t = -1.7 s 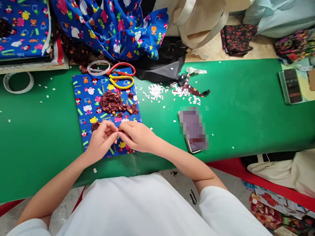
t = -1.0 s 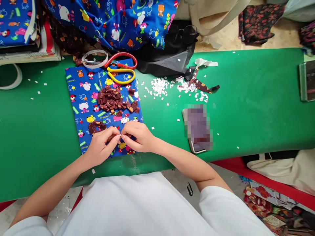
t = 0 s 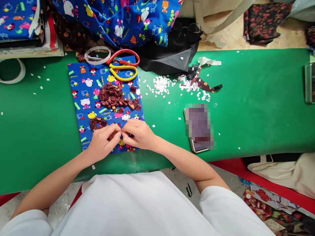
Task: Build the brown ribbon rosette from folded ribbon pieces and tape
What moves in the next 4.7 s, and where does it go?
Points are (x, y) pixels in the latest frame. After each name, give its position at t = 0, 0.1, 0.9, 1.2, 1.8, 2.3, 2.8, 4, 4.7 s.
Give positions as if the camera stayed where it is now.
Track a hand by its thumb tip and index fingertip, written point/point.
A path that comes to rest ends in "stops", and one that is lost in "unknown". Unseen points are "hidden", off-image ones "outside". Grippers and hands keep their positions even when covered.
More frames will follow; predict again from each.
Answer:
folded brown ribbon piece: (121, 131) (120, 131) (120, 131) (121, 131) (122, 133) (122, 133) (122, 133) (121, 137) (123, 137)

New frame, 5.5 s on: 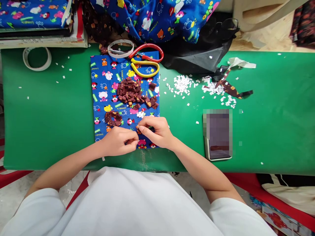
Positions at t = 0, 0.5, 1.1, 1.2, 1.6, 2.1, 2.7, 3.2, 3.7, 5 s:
folded brown ribbon piece: (138, 129) (132, 125) (118, 121) (116, 119) (114, 118) (113, 116) (112, 117) hidden hidden hidden
left hand: (136, 140)/(133, 145) (130, 142)/(133, 146) (103, 109)/(105, 114) (103, 108)/(105, 113) (105, 109)/(107, 114) (106, 110)/(108, 115) (106, 111)/(108, 116) (106, 110)/(108, 115) (104, 108)/(105, 112) (120, 60)/(122, 52)
right hand: (139, 126)/(140, 133) (135, 125)/(132, 126) (124, 124)/(120, 126) (121, 122)/(118, 124) (119, 120)/(117, 123) (118, 121)/(117, 124) (115, 123)/(117, 127) (130, 114)/(113, 113) (174, 89)/(171, 84) (154, 58)/(146, 65)

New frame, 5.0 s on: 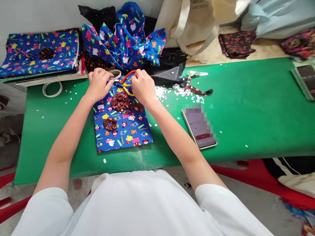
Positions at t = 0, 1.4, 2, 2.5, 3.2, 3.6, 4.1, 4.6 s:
scissors with red and yellow handles: (125, 83) (127, 108) (128, 108) (129, 107) (127, 109) stops
thin white tape roll: (114, 75) (98, 93) (97, 94) (99, 96) (103, 97) stops
left hand: (112, 83)/(114, 79) (101, 105)/(100, 99) (103, 107)/(100, 103) (104, 108)/(100, 100) (107, 112)/(106, 106) stops
right hand: (136, 79)/(131, 84) (128, 109)/(132, 108) (129, 109)/(134, 108) (131, 111)/(133, 106) (127, 112)/(132, 107) (128, 109)/(133, 109) (127, 110)/(134, 111) (128, 110)/(135, 112)

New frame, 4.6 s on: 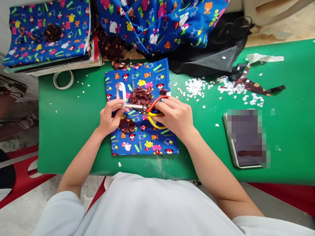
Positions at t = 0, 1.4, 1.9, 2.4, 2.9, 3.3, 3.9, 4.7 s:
scissors with red and yellow handles: (149, 110) (153, 105) (153, 105) (159, 100) (180, 89) (182, 92) (178, 93) (177, 99)
thin white tape roll: (121, 94) (114, 93) (116, 92) (91, 93) (91, 91) stops
small piece of white tape: hidden (126, 100) (122, 97) (117, 97) (113, 96) (109, 96) (129, 111) (138, 121)
left hand: (125, 110)/(124, 103) (121, 107)/(119, 101) (116, 105)/(119, 97) (99, 96)/(102, 91) (99, 95)/(102, 94) (107, 98)/(110, 99) (127, 113)/(128, 113) (139, 124)/(138, 123)
right hand: (149, 109)/(158, 112) (156, 105)/(162, 109) (154, 105)/(161, 108) (159, 102)/(164, 99) (175, 93)/(181, 95) (179, 97)/(187, 99) (179, 95)/(184, 97) (147, 128)/(138, 113)

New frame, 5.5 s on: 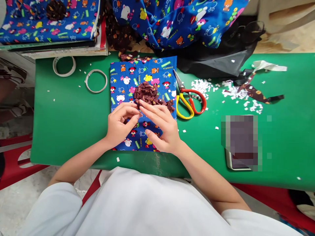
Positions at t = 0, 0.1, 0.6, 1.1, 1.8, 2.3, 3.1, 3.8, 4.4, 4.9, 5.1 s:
folded brown ribbon piece: (138, 104) (138, 104) (139, 107) (145, 120) stops
small piece of white tape: (140, 114) (140, 114) (140, 114) (144, 123) (144, 119) (144, 118) (145, 120) hidden hidden (144, 120) (144, 120)
left hand: (139, 116)/(140, 116) (139, 115)/(139, 115) (138, 115)/(140, 116) (142, 126)/(143, 129) (141, 120)/(142, 121) (142, 120)/(141, 120) (143, 121)/(144, 118) (142, 121)/(144, 123) (142, 124)/(144, 126) (141, 120)/(141, 122) (141, 119)/(141, 122)
right hand: (146, 130)/(137, 109) (146, 130)/(136, 109) (144, 127)/(138, 112) (148, 120)/(143, 120) (146, 119)/(146, 122) (147, 118)/(144, 121) (148, 120)/(148, 125) (146, 121)/(147, 128) (142, 124)/(151, 133) (146, 120)/(145, 125) (147, 121)/(146, 125)

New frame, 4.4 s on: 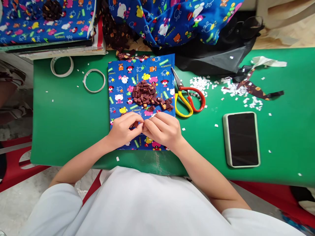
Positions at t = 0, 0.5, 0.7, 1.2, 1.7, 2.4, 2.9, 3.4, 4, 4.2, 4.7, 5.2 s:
small piece of white tape: hidden (142, 119) (142, 119) (143, 119) hidden hidden hidden hidden hidden hidden (143, 125) (136, 120)
left hand: (141, 123)/(142, 125) (139, 119)/(140, 122) (140, 118)/(140, 121) (139, 119)/(139, 120) (142, 123)/(140, 126) (141, 125)/(141, 127) (140, 126)/(142, 129) (142, 126)/(142, 130) (141, 124)/(139, 131) (140, 124)/(139, 131) (140, 125)/(139, 131) (135, 119)/(134, 124)
right hand: (140, 123)/(150, 132) (145, 119)/(144, 124) (145, 120)/(144, 124) (144, 120)/(144, 125) (145, 122)/(146, 127) (145, 124)/(148, 131) (146, 126)/(149, 132) (147, 126)/(151, 133) (144, 126)/(149, 133) (144, 126)/(150, 134) (145, 127)/(150, 133) (147, 124)/(151, 131)

